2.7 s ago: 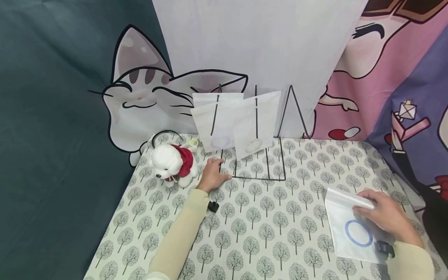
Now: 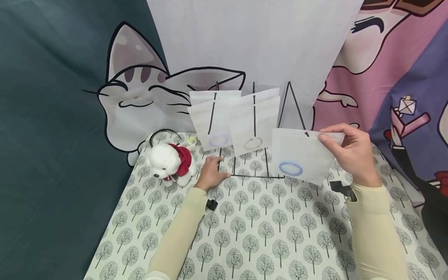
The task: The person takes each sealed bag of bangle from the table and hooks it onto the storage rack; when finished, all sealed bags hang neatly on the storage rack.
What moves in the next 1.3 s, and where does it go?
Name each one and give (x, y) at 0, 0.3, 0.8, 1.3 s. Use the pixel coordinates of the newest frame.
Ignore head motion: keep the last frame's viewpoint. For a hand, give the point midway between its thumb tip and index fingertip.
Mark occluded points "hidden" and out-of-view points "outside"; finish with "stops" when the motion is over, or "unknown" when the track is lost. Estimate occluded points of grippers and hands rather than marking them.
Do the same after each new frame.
sealed bag with blue bangle: (303, 155) (300, 151) (294, 136) hidden
right hand: (323, 135) (318, 129) (313, 113) unknown

